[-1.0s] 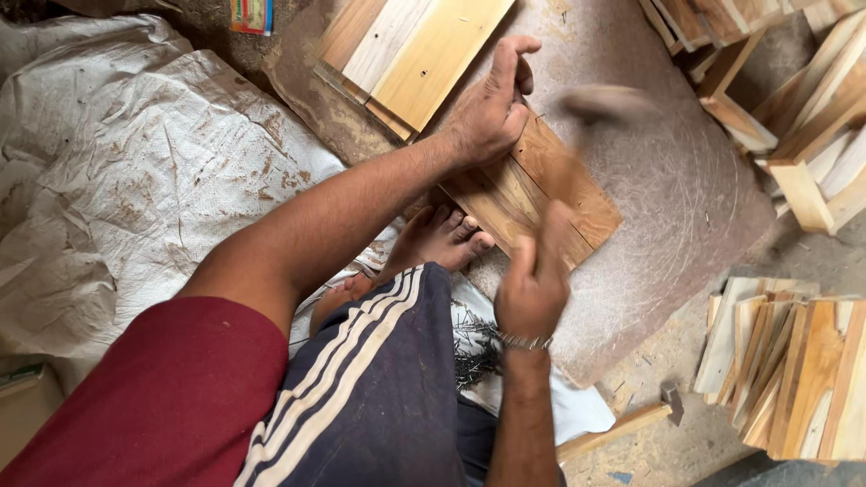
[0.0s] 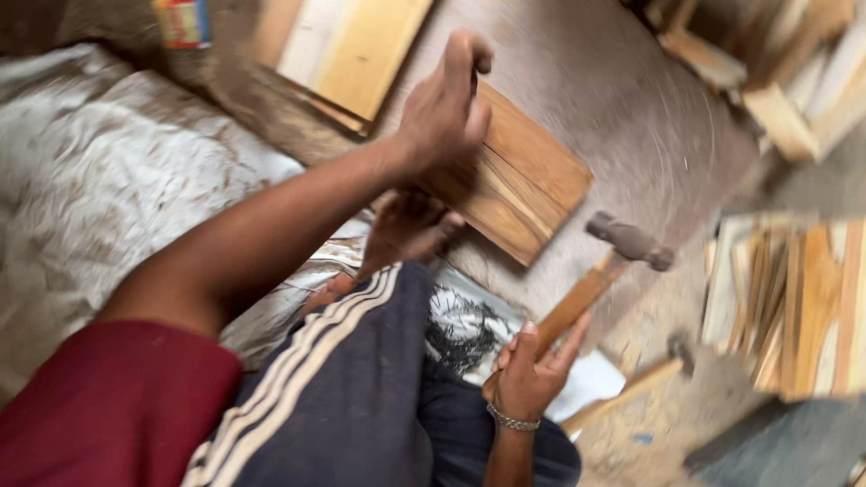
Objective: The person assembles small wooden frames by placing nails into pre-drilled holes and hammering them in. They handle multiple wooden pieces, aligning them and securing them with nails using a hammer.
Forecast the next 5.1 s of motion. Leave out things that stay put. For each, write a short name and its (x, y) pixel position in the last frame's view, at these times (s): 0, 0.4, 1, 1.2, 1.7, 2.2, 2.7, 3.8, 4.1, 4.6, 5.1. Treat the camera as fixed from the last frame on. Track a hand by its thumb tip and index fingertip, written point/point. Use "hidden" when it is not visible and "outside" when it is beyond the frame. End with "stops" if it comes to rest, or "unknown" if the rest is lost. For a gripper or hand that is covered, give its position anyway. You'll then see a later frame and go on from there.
ball-peen hammer with wooden handle: (590, 287) (542, 300) (519, 284) (542, 297) (553, 297) (553, 297) (553, 300) (636, 267) (658, 263) (598, 255) (574, 253)
small dark nail: hidden hidden (440, 323) (497, 267) (519, 182) hidden hidden hidden hidden hidden hidden
left hand: (476, 112)/(487, 75) (423, 329)/(431, 328) (418, 324)/(436, 320) (486, 274)/(498, 268) (516, 186)/(524, 173) (558, 182)/(563, 179) (555, 182)/(563, 179) (561, 193)/(610, 130) (560, 186)/(609, 120) (554, 170)/(596, 126) (561, 167)/(592, 131)
right hand: (530, 323)/(588, 308) (510, 332)/(544, 318) (497, 323)/(527, 309) (523, 330)/(562, 327) (538, 190)/(548, 189) (529, 321)/(552, 317) (519, 353)/(511, 325) (561, 329)/(608, 312) (595, 343)/(648, 324) (557, 319)/(600, 301) (549, 325)/(591, 320)

